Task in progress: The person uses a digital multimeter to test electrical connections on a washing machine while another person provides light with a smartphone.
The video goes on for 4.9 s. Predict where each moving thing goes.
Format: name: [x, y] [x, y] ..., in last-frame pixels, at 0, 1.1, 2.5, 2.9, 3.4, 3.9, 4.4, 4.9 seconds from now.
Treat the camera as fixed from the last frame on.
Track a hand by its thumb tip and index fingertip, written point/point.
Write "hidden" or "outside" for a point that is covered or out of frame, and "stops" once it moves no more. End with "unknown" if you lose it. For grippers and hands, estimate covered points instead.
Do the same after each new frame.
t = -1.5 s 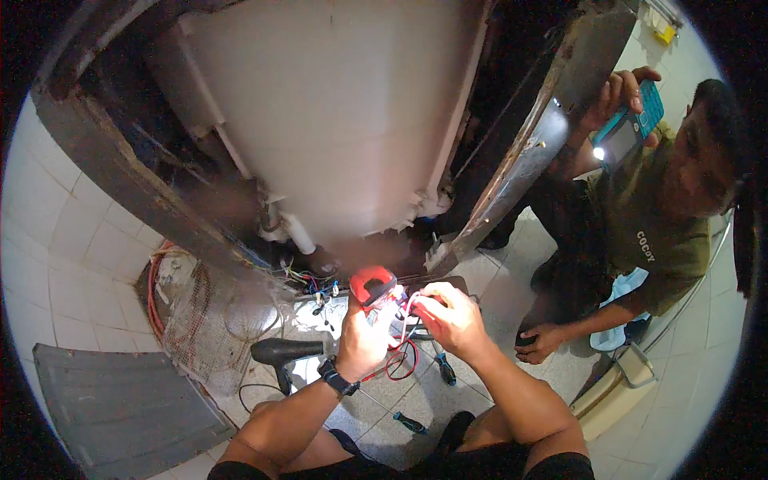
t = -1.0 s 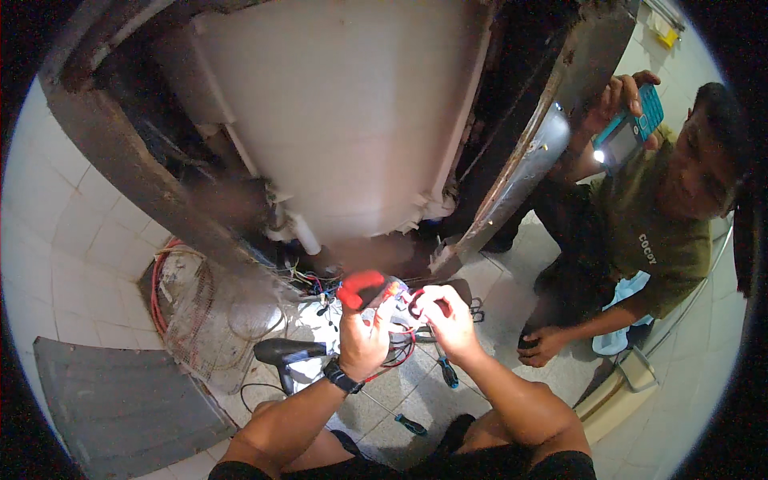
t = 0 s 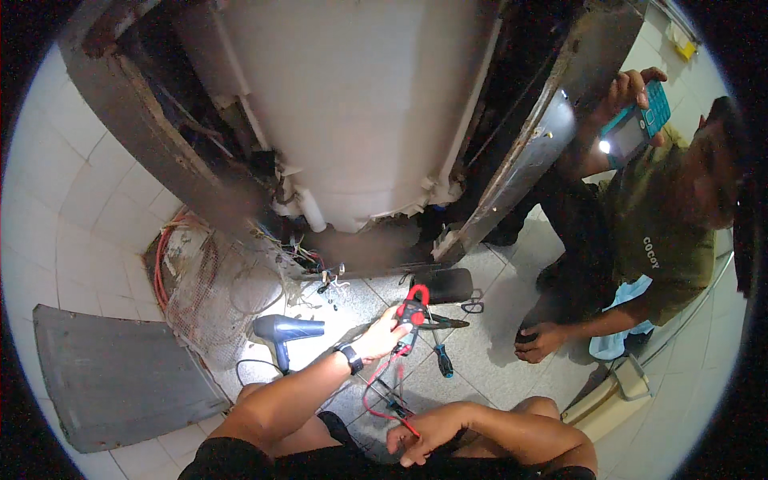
red and black clamp multimeter: [410, 318] [393, 306] stops
red test probe with lead: [408, 426] [399, 359] [439, 390] [429, 410] [417, 430] [417, 431] [415, 435] [408, 439]
black test probe with lead: [394, 407] hidden [445, 383] hidden hidden hidden hidden hidden
left hand: [411, 327]/[407, 308] [400, 374]/[407, 375] [427, 394]/[423, 388] [392, 440]/[392, 437] [398, 428]/[403, 421] [391, 433]/[403, 422] [399, 436]/[397, 431] [397, 435]/[401, 430]
right hand: [404, 462]/[396, 457] [413, 340]/[398, 347] [442, 426]/[446, 426] [406, 312]/[405, 301] [399, 306]/[398, 299] stops

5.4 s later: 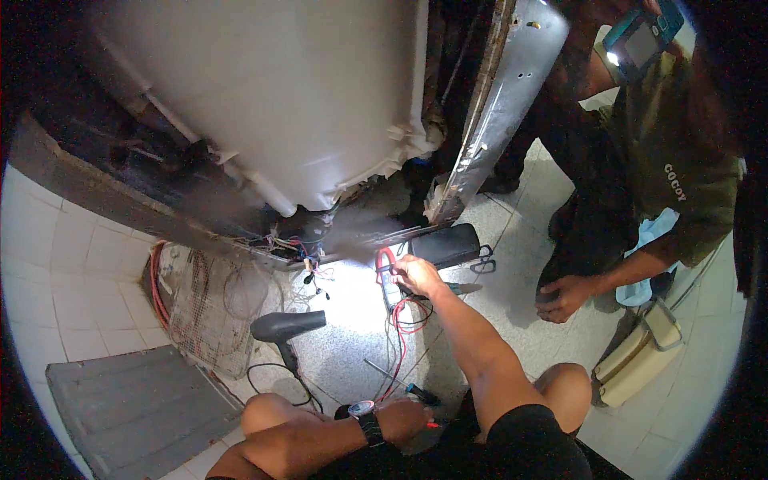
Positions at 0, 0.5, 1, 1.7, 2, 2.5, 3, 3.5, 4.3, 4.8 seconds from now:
red test probe with lead: [432, 425] [433, 424] [434, 423] [436, 423] [435, 422] [435, 421] [439, 424] [439, 423] [489, 384] [483, 369]
black test probe with lead: hidden hidden hidden hidden hidden hidden hidden hidden [491, 367] [499, 352]
left hand: [411, 426]/[417, 419] [412, 425]/[429, 409] [418, 422]/[426, 412] [419, 423]/[421, 418] [422, 422]/[420, 418] [424, 420]/[418, 416] [426, 424]/[421, 419] [428, 425]/[430, 417] [470, 400]/[487, 401] [480, 395]/[497, 390]
right hand: [395, 278]/[397, 272] [395, 278]/[399, 270] [404, 274]/[402, 270] [399, 277]/[402, 272] [396, 277]/[401, 271] [398, 279]/[401, 272] [399, 278]/[402, 271] [418, 270]/[421, 266] [470, 308]/[474, 310] [485, 365]/[467, 359]

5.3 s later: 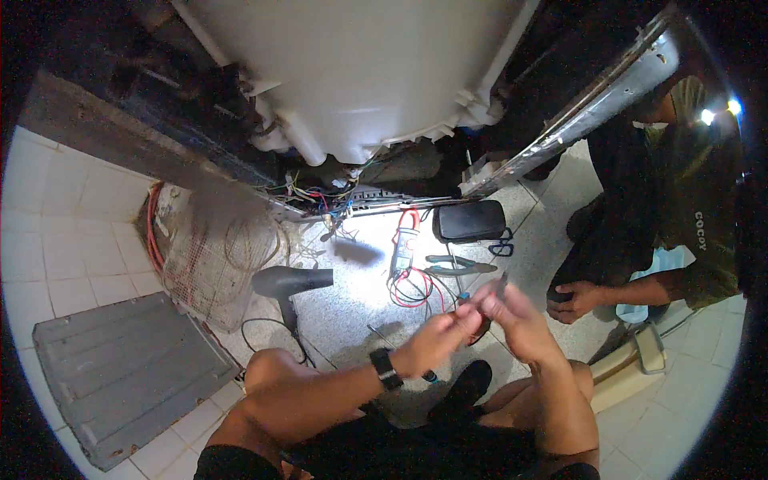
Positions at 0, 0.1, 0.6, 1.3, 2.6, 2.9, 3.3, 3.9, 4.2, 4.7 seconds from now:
red test probe with lead: [490, 308] [527, 278] [518, 273] [529, 259] [577, 285] [449, 326] [463, 340] [433, 313] [405, 234] [511, 221]
black test probe with lead: [500, 289] [536, 270] [525, 266] [536, 257] [269, 240] [405, 301] [378, 249] [314, 274] [196, 404] [176, 324]
left hand: [474, 315]/[480, 325] [451, 308]/[445, 302] [402, 288]/[406, 266] [399, 287]/[393, 268] [265, 256]/[276, 232] [398, 323]/[420, 302] [365, 275]/[388, 262] [292, 299]/[320, 293] [201, 411]/[210, 436] [161, 307]/[161, 319]
right hand: [490, 298]/[478, 296] [518, 279]/[507, 277] [515, 284]/[509, 279] [524, 271]/[515, 252] [573, 299]/[567, 268] [422, 335]/[421, 300] [459, 354]/[466, 340] [431, 321]/[435, 315] [398, 233]/[414, 216] [489, 234]/[486, 232]

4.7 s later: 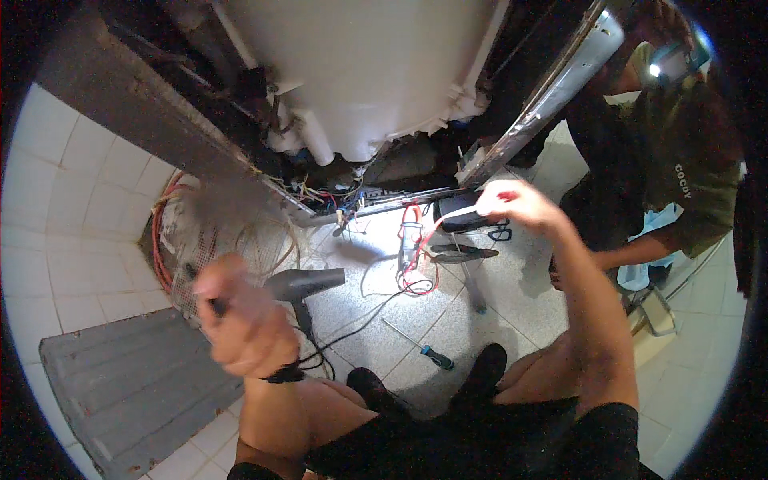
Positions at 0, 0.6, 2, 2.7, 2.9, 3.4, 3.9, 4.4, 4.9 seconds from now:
red test probe with lead: [505, 197] [654, 236] [478, 305] [479, 298] [474, 302] [471, 288] [461, 280] stops
black test probe with lead: [210, 296] [47, 374] [468, 323] [459, 325] [460, 321] [455, 310] [443, 293] stops
left hand: [191, 283]/[197, 286] [57, 400]/[52, 387] [471, 314]/[472, 323] [463, 324]/[471, 320] [467, 325]/[472, 322] [465, 313]/[470, 317] [450, 295]/[455, 304] stops
right hand: [487, 212]/[484, 210] [669, 241]/[658, 209] [483, 319]/[482, 311] [486, 306]/[486, 296] [483, 306]/[482, 294] [477, 298]/[480, 287] [462, 283]/[466, 277] stops

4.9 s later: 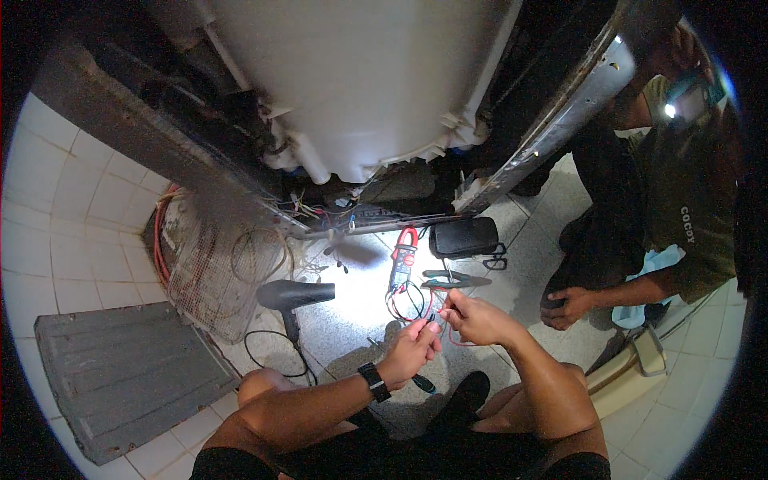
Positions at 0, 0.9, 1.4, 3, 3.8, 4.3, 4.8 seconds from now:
red test probe with lead: [446, 306] [471, 291] [426, 310] [431, 286] [438, 293] [430, 295] [398, 321]
black test probe with lead: [431, 320] hidden hidden [381, 291] [404, 293] [393, 307] [383, 320]
left hand: [436, 325]/[441, 334] [438, 380]/[442, 366] [329, 273]/[323, 260] [373, 301]/[380, 291] [401, 292]/[408, 287] [395, 295]/[402, 295] [384, 303]/[390, 304]
right hand: [444, 314]/[451, 307] [462, 301]/[475, 290] [418, 324]/[423, 311] [407, 289]/[408, 286] [414, 290]/[418, 289] [407, 295]/[412, 293] [404, 321]/[394, 317]

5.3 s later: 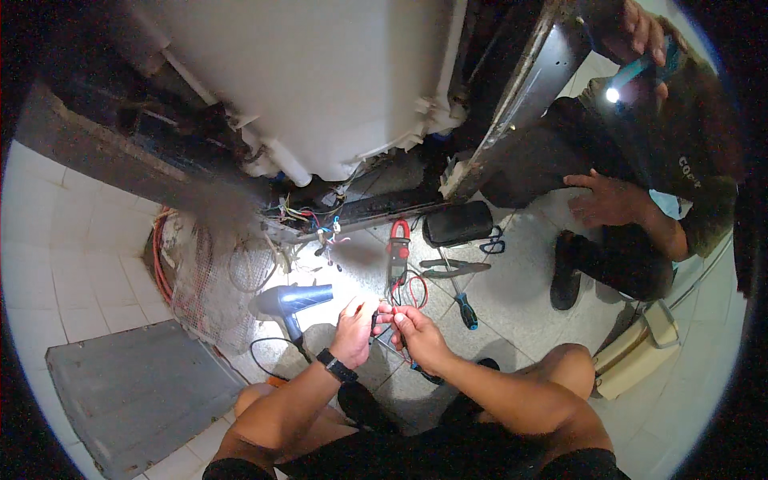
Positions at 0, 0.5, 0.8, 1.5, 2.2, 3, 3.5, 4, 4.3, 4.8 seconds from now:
red test probe with lead: [391, 314] [392, 311] [392, 311] [390, 308] [390, 308] [395, 302] [388, 297] [377, 293] [376, 294] [374, 308]
black test probe with lead: [374, 317] [376, 315] [376, 316] [374, 315] [376, 313] [379, 307] [374, 303] [366, 298] [366, 299] [365, 313]
left hand: [374, 299]/[380, 301] [375, 296]/[381, 300] [377, 300]/[382, 303] [374, 295]/[378, 300] [375, 297]/[379, 300] [378, 291]/[382, 292] [372, 288]/[376, 286] [360, 281]/[366, 281] [359, 282]/[365, 282] [363, 296]/[367, 301]
right hand: [397, 316]/[388, 316] [394, 313]/[386, 314] [394, 313]/[385, 311] [391, 310]/[384, 308] [391, 312]/[383, 313] [398, 305]/[389, 303] [390, 300]/[382, 299] [378, 293]/[370, 295] [377, 294]/[368, 297] [376, 309]/[368, 308]

